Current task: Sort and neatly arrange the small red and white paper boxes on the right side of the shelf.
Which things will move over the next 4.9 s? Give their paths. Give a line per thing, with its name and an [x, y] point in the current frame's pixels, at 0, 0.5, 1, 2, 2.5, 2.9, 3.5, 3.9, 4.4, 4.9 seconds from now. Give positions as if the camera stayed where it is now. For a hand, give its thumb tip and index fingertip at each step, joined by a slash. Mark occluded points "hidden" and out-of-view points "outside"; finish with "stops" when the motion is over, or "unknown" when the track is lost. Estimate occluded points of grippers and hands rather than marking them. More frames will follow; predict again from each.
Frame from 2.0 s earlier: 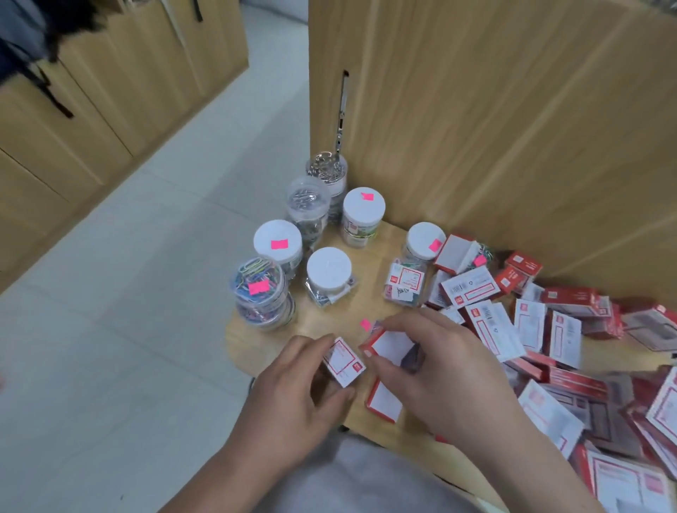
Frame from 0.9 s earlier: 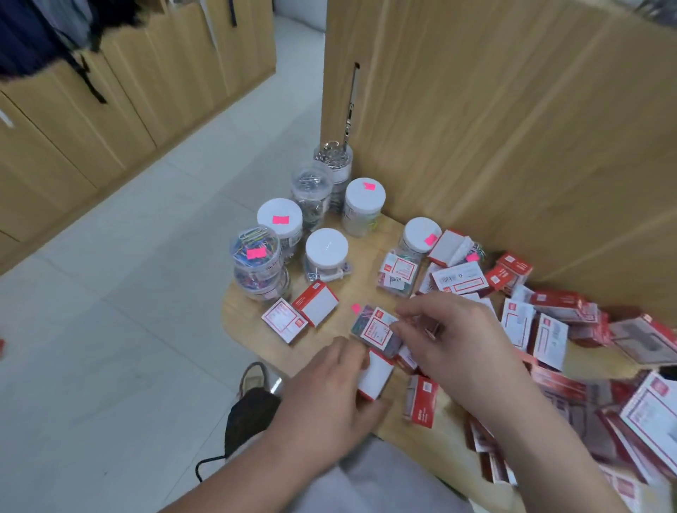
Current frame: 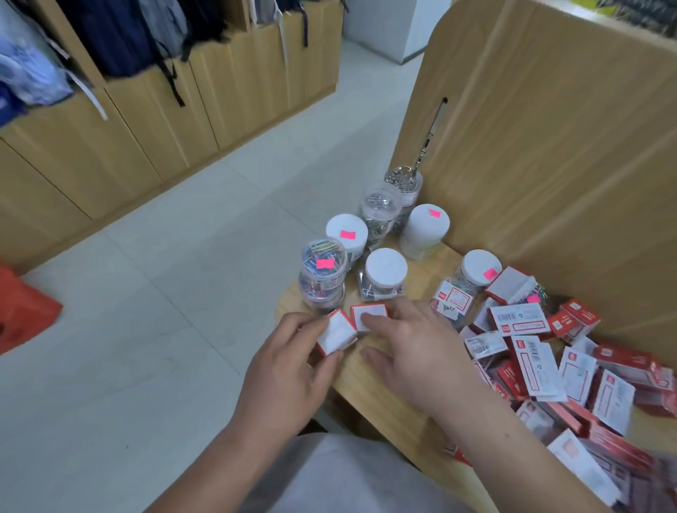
clear plastic case with label: [435, 360] [439, 364] [413, 359] [475, 262] [456, 254] [435, 262] stops
clear plastic case of coloured pins: [453, 299] [453, 299] [453, 299] [423, 288] [421, 279] [418, 291] stops
small red and white box: hidden hidden hidden [486, 343] [486, 343] [486, 344] [413, 359] [408, 335] [403, 309] [403, 309]
small red and white box: hidden hidden hidden [478, 383] [478, 383] [480, 380] [414, 402] [387, 369] [418, 331] [412, 332]
left hand: [336, 354]/[334, 322] [406, 382]/[441, 330] [420, 392]/[415, 350] [430, 348]/[437, 322] [410, 328]/[443, 293] [510, 415]/[503, 325] [412, 371]/[417, 367] [392, 345]/[393, 339] [373, 348]/[402, 326] [399, 408]/[416, 394]
right hand: [365, 350]/[362, 318] [479, 348]/[477, 336] [467, 360]/[464, 349] [494, 251]/[502, 256] [478, 240]/[487, 239] [537, 320]/[530, 323] [439, 370]/[421, 334] [420, 373]/[402, 347] [423, 334]/[429, 351] [452, 361]/[453, 363]

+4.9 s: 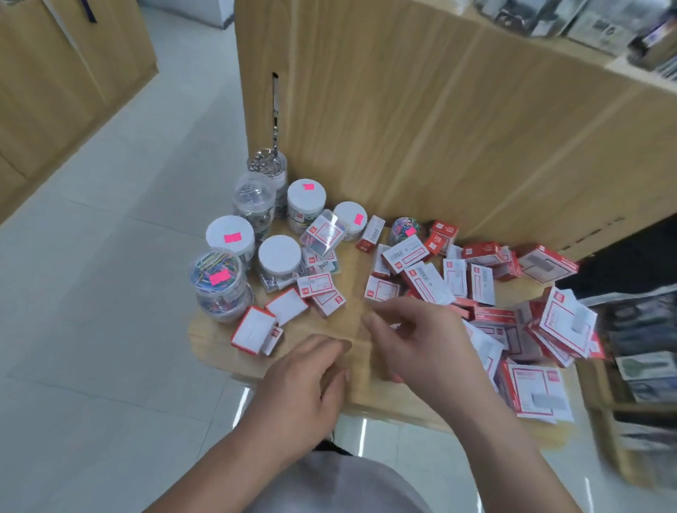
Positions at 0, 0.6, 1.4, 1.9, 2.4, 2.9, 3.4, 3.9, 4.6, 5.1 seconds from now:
small red box: [402, 368] [402, 368] [402, 368] [402, 368] [402, 368] [404, 366] [358, 353] [397, 305] [344, 317] [301, 326]
small red and white barcode box: hidden [388, 325] [388, 325] [388, 325] [388, 325] [388, 325] [388, 325] [402, 331] [369, 341] [316, 334]
small red box: hidden [412, 328] [412, 328] [412, 328] [412, 328] [412, 328] [412, 328] [436, 333] [390, 343] [338, 340]
small red box: hidden hidden [419, 304] [419, 304] [419, 304] [419, 304] hidden hidden [391, 324] [337, 320]
flat red and white staple box: [405, 254] [410, 254] [382, 279] [422, 290] hidden hidden hidden hidden hidden hidden
flat red and white staple box: [428, 283] [428, 286] [431, 271] [533, 256] [506, 262] [501, 269] [496, 275] stops
left hand: [342, 372]/[352, 354] [396, 289]/[399, 256] [378, 294]/[381, 278] [432, 312]/[416, 286] [442, 301]/[442, 272] [434, 390]/[400, 325] [366, 367]/[365, 343] [412, 340]/[395, 327] [374, 357]/[361, 335] [319, 363]/[322, 351]
right hand: [368, 314]/[371, 315] [419, 299]/[442, 286] [421, 276]/[430, 254] [518, 269]/[526, 241] [507, 280]/[500, 252] [448, 305]/[439, 276] [404, 346]/[403, 298] [424, 347]/[424, 300] [384, 360]/[373, 311] [328, 371]/[329, 310]

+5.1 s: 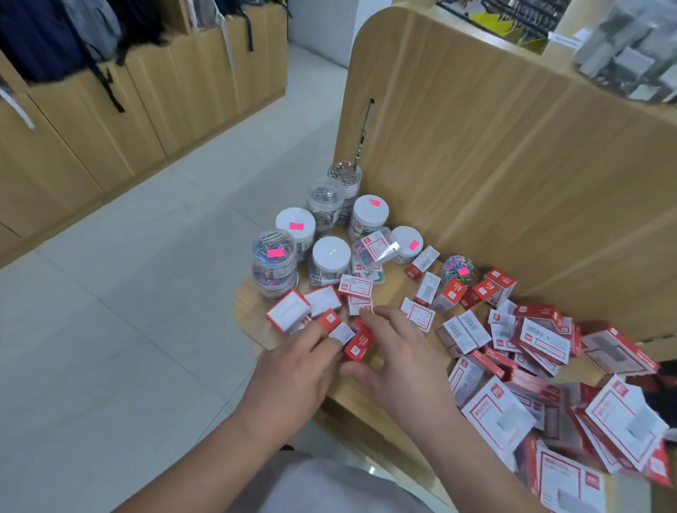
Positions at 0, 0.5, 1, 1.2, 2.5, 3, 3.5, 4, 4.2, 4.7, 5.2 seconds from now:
small red and white box: [355, 287] [355, 287] [355, 287] [355, 287] [355, 287] [357, 287] [383, 274] [556, 456] [567, 485] [553, 476] [553, 476]
small red and white box: [417, 314] [406, 320] [392, 328] [353, 304] [325, 294] stops
small red and white barcode box: [457, 335] [458, 334] [457, 334] [408, 305] [398, 286] [399, 293] [401, 300] [402, 307] stops
small red and white barcode box: [473, 328] [474, 325] [440, 309] [425, 302] [414, 279] [414, 285] [414, 292] [415, 297] stops
large flat white and red staple box: [498, 416] [498, 416] [498, 416] [498, 416] [498, 416] [498, 416] [498, 416] [498, 416] [503, 420] [491, 369] [608, 424]
left hand: [335, 361]/[341, 350] [411, 324]/[431, 301] [397, 349]/[391, 322] [356, 327]/[347, 305] [328, 315]/[329, 312] [328, 307]/[331, 300] [335, 310]/[340, 303] [477, 440]/[477, 396] [528, 474]/[514, 401] [516, 412]/[520, 357] [608, 333]/[602, 307]
right hand: [340, 371]/[359, 316] [462, 354]/[477, 337] [447, 344]/[463, 321] [401, 312]/[415, 281] [404, 290]/[417, 268] [367, 282]/[373, 275] [372, 281]/[378, 264] [539, 454]/[550, 449] [546, 477]/[556, 473] [662, 463]/[664, 479] outside

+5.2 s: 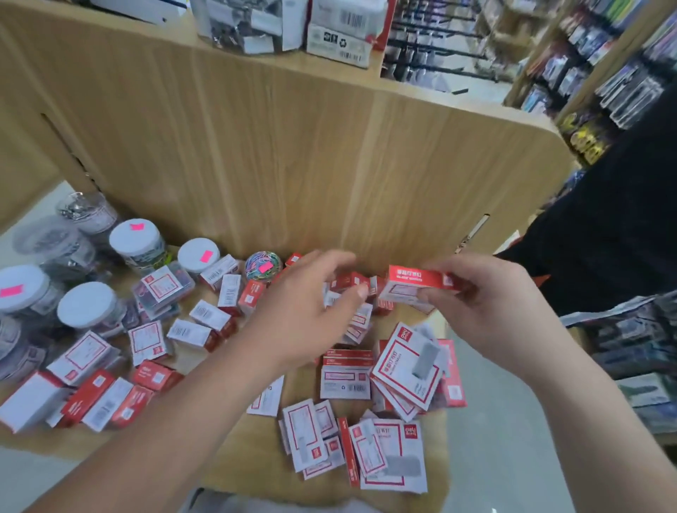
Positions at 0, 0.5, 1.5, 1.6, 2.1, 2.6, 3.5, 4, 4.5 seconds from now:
small jar of coloured paper clips: [263, 267] [263, 267] [263, 267] [263, 267] [263, 267] [263, 267] [265, 274] [271, 256] [259, 247]
flat red and white staple box: [344, 312] [344, 314] [278, 327] [283, 365] [302, 385] stops
small red and white barcode box: [220, 271] [220, 271] [220, 271] [220, 271] [220, 271] [220, 271] [220, 271] [220, 266] [203, 276]
small red and white barcode box: [230, 291] [230, 291] [230, 291] [230, 291] [230, 291] [230, 291] [230, 291] [223, 289] [205, 293]
large red and white staple box: [418, 287] [425, 299] [431, 303] stops
left hand: [361, 288]/[358, 264] [336, 328]/[340, 304] [281, 353]/[272, 322] [281, 388]/[274, 358] [250, 411]/[262, 371] [255, 372]/[261, 340] [157, 346]/[170, 327] [210, 286]/[217, 263] [243, 315]/[229, 302]
right hand: [424, 289]/[419, 274] [428, 296]/[429, 285] [282, 299]/[288, 296] [290, 307]/[294, 306] [346, 323]/[344, 305] [312, 327]/[322, 297] [246, 289]/[237, 267] [248, 276]/[255, 238] [236, 263]/[243, 223]

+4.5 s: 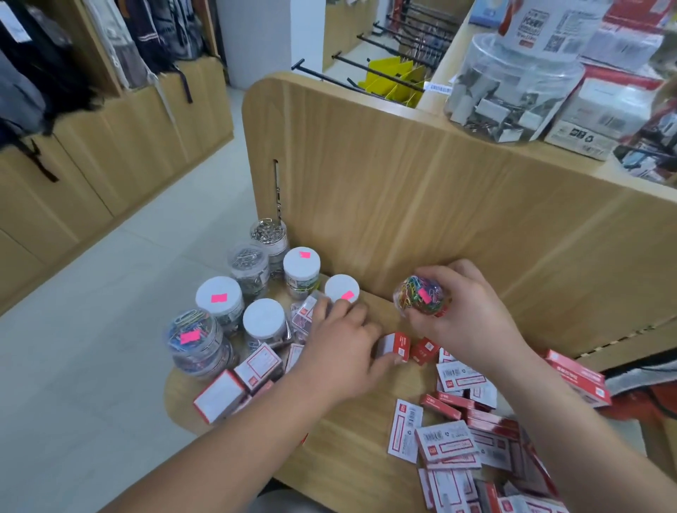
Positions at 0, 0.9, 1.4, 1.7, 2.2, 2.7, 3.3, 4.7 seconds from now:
small jar of coloured paper clips: [422, 295] [345, 276] stops
small red and white barcode box: [359, 311] [338, 330] [338, 330] [327, 342] stops
small red and white barcode box: [366, 328] [350, 334] stops
small red and white box: [396, 346] [385, 347] [377, 309] [358, 327] [357, 334] stops
small red and white box: [424, 350] [424, 350] [424, 350] [424, 350] [424, 350] [424, 350] [442, 348] [386, 388]
small red and white box: [441, 316] [441, 316] [441, 316] [441, 316] [441, 316] [441, 316] [441, 316] [413, 334]
flat red and white staple box: [405, 431] [405, 431] [405, 431] [405, 431] [405, 431] [406, 445] [391, 422] [391, 422]
left hand: [399, 357]/[373, 338] [326, 360]/[324, 350] [317, 373]/[318, 355] [301, 374]/[300, 354] [321, 383]/[320, 359] [404, 454]/[435, 404] [422, 390]/[433, 363] [397, 401]/[387, 371]
right hand: [407, 309]/[414, 272] [378, 327]/[382, 308] [367, 322]/[370, 299] [331, 335]/[337, 315] [347, 340]/[358, 320] [456, 373]/[456, 357] [500, 397]/[503, 376] [419, 334]/[427, 320]

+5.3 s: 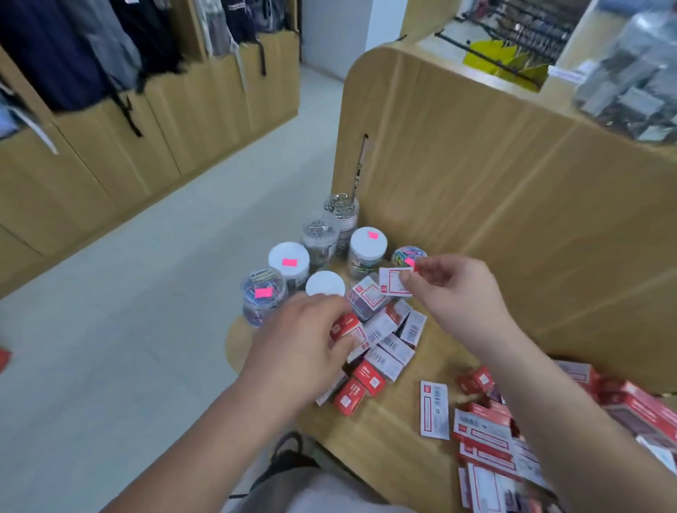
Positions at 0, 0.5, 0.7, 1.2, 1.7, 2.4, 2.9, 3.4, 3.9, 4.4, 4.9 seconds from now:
flat red and white staple box: [482, 431] [482, 431] [482, 431] [468, 417] [452, 404] [440, 398] stops
small red and white box: [396, 281] [373, 290] stops
large flat white and red staple box: hidden hidden hidden hidden [673, 498] [661, 496] [641, 483] [522, 386] stops
large flat white and red staple box: hidden hidden hidden hidden outside outside [560, 461] [506, 413] [498, 403] stops
flat red and white staple box: [434, 409] [434, 409] [431, 406] [422, 395] [425, 415] [405, 411] stops
flat red and white staple box: [491, 501] [491, 501] [491, 501] [497, 507] hidden hidden [474, 474] stops
flat red and white staple box: hidden hidden hidden hidden hidden hidden hidden [652, 475] [660, 449] [540, 465] [540, 465]
left hand: [359, 333]/[351, 308] [400, 357]/[407, 346] [431, 441]/[450, 415] [508, 475]/[521, 430] outside/[558, 473] outside/[592, 430] outside/[654, 478] [523, 433]/[521, 379] [500, 434]/[505, 372] [453, 444]/[456, 411] outside
right hand: [405, 272]/[412, 271] [453, 337]/[457, 327] [515, 385]/[513, 367] [578, 437]/[581, 411] outside outside [669, 507]/[666, 484] [643, 476]/[666, 452] [645, 453]/[673, 443] [588, 467]/[596, 444] outside

